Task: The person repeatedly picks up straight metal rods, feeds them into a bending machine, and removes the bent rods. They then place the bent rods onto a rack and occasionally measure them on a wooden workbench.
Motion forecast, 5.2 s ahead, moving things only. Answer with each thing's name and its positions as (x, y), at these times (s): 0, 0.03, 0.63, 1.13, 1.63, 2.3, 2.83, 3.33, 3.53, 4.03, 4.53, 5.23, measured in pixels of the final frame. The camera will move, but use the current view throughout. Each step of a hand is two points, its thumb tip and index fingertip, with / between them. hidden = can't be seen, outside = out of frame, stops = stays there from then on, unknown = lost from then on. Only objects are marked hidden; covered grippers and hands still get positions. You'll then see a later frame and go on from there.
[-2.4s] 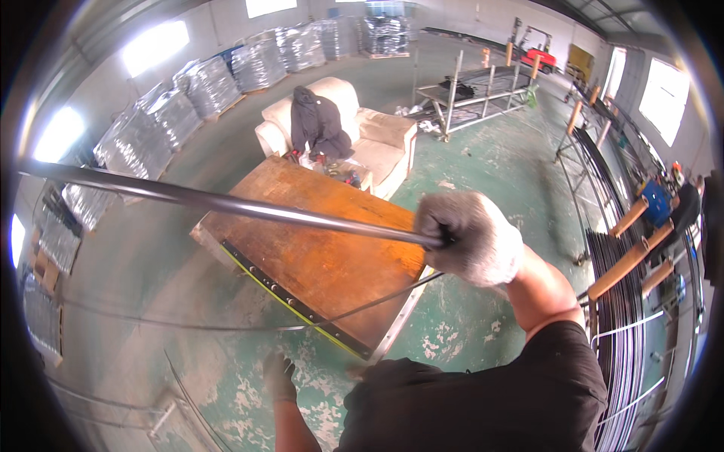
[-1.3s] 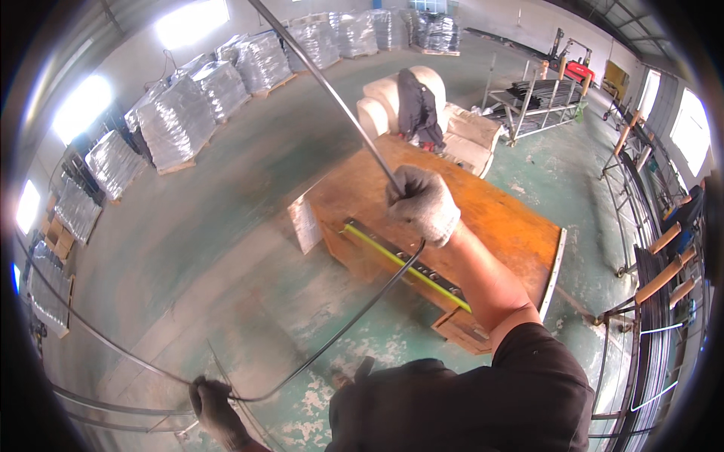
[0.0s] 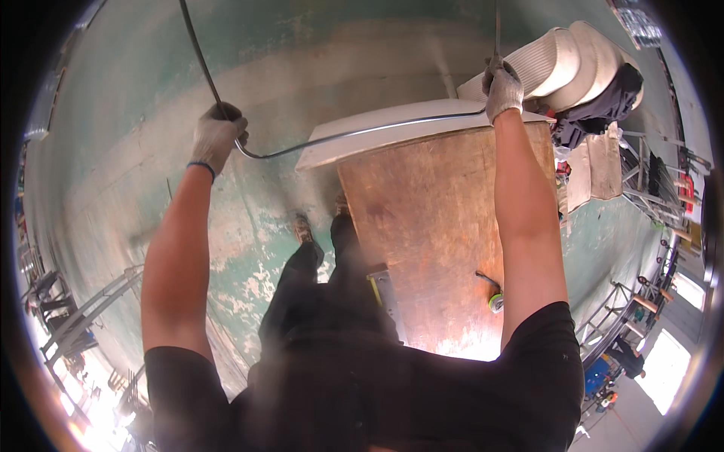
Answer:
U-shaped bent metal rod: (362, 131) (362, 130) (377, 140) (378, 136) (380, 136) (384, 136) (404, 206) (360, 402) (358, 434) outside (387, 449) (426, 446)
left hand: (244, 122)/(240, 120) (246, 121)/(242, 119) (270, 129)/(265, 129) (270, 127)/(266, 127) (275, 127)/(269, 129) (269, 132)/(266, 132) (252, 152)/(249, 152) (314, 266)/(314, 257) (393, 394)/(400, 370) (441, 446)/(444, 443) (454, 445)/(457, 443) (478, 438)/(481, 437)
right hand: (494, 59)/(487, 59) (491, 60)/(484, 61) (481, 69)/(472, 75) (474, 73)/(469, 77) (483, 72)/(480, 73) (480, 70)/(476, 70) (555, 176)/(546, 172) (460, 417)/(453, 411) (430, 443)/(424, 436) outside outside outside

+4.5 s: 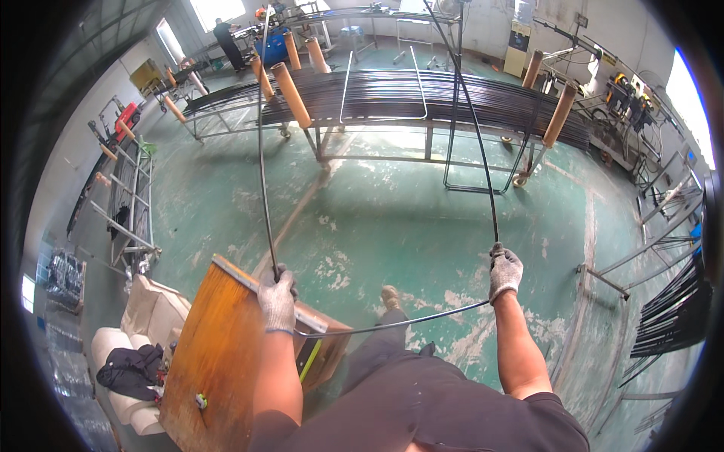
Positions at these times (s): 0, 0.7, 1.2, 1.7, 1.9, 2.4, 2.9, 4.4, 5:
U-shaped bent metal rod: (396, 324) (401, 187) (399, 148) (381, 130) (381, 134) (385, 144) (382, 126) (488, 120) (508, 119)
U-shaped bent metal rod: (384, 119) (384, 119) (384, 119) (384, 119) (384, 119) (385, 134) (383, 114) (494, 105) (513, 105)
left hand: (288, 273)/(286, 269) (328, 148)/(326, 146) (333, 124)/(330, 123) (333, 115)/(332, 113) (335, 120)/(334, 118) (343, 135)/(339, 138) (339, 123)/(338, 124) (438, 96)/(438, 101) (448, 96)/(449, 99)
right hand: (496, 241)/(490, 252) (470, 155)/(468, 159) (453, 121)/(452, 126) (434, 110)/(434, 114) (433, 119)/(434, 123) (429, 122)/(438, 126) (430, 101)/(433, 108) (547, 124)/(548, 128) (548, 124)/(548, 127)

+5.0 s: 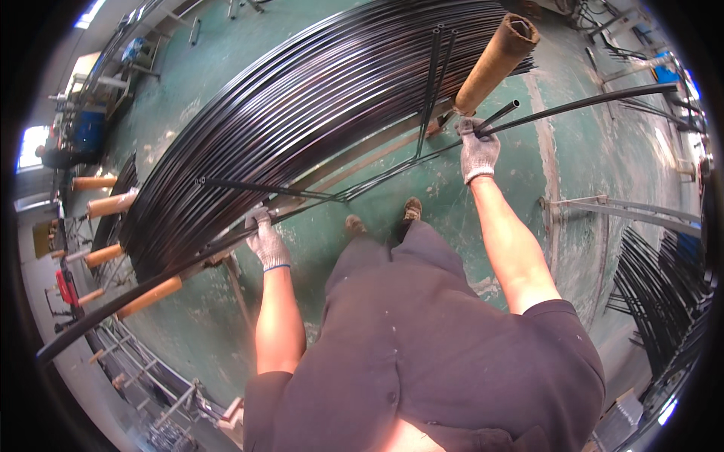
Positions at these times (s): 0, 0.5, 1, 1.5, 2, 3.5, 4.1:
bunch of U-shaped bent metal rods: (379, 177) (379, 177) (379, 177) (380, 182) (385, 198) (602, 207) (612, 125)
left hand: (259, 210)/(265, 211) (279, 201)/(286, 203) (262, 192)/(260, 196) (254, 175)/(247, 174) (269, 202)/(259, 205) (651, 211)/(651, 210) (664, 127)/(663, 128)
right hand: (463, 120)/(463, 122) (472, 130)/(471, 133) (450, 98)/(457, 92) (416, 83)/(415, 76) (457, 156)/(460, 162) (689, 153)/(689, 165) unknown

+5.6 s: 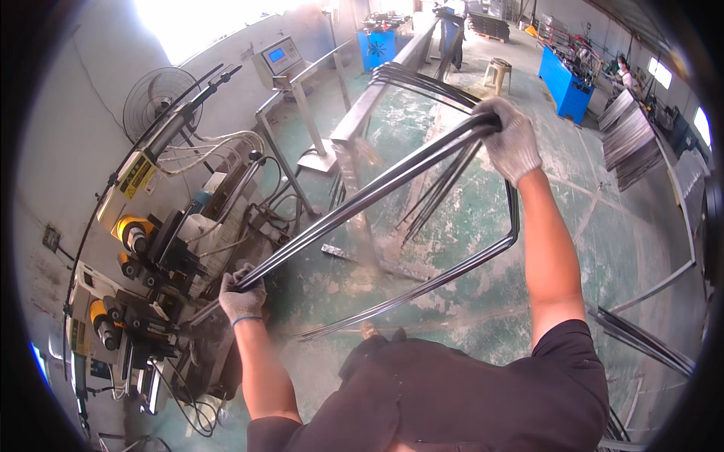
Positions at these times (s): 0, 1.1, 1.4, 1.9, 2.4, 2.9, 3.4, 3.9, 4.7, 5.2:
bunch of U-shaped bent metal rods: (509, 186) (340, 43) (261, 90) (142, 219) stops
left hand: (226, 274)/(230, 280) (304, 297)/(308, 293) (307, 301)/(310, 301) (353, 372)/(356, 372) outside outside outside outside outside outside
right hand: (479, 127)/(475, 115) (387, 86)/(376, 81) (390, 72)/(383, 68) (360, 241)/(357, 239) (331, 291)/(337, 289) (273, 410)/(274, 402) outside outside outside outside

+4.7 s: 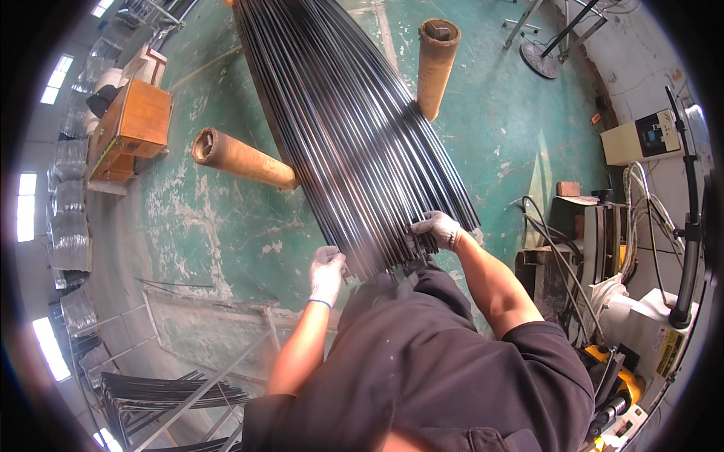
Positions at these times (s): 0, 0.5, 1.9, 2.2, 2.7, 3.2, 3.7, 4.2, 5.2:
bunch of straight metal rods: hidden (351, 157) (425, 230) (527, 299) (567, 354) (581, 375) (573, 397) (574, 393) (574, 386)
left hand: (342, 256)/(338, 250) (357, 255)/(356, 252) (472, 263)/(472, 269) (561, 340)/(560, 337) (652, 291)/(655, 281) (644, 298)/(638, 302) (642, 279)/(641, 285) (630, 261)/(626, 271) (627, 260)/(623, 266)
right hand: (413, 224)/(413, 222) (418, 216)/(423, 230) (500, 439)/(499, 435) (509, 418)/(517, 406) (536, 439)/(540, 434) (567, 434)/(567, 434) (573, 428)/(568, 428) (580, 422)/(579, 422) (581, 420)/(578, 418)

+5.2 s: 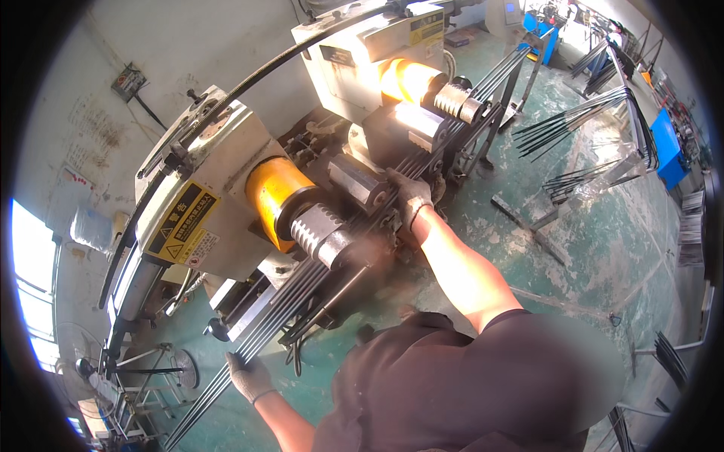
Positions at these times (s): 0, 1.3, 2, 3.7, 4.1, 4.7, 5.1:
bunch of straight metal rods: (373, 220) (372, 219) (347, 239) (372, 227) stops
left hand: (225, 352)/(233, 347) (225, 344)/(229, 334) (219, 377)/(222, 363) (195, 428)/(202, 417) (316, 387)/(315, 385) (310, 360)/(313, 360) (330, 373)/(332, 373)
right hand: (395, 168)/(397, 173) (393, 177)/(391, 182) (424, 162)/(428, 153) (416, 292)/(416, 299) (432, 217)/(425, 190) (410, 191)/(396, 172) (405, 195)/(392, 175)

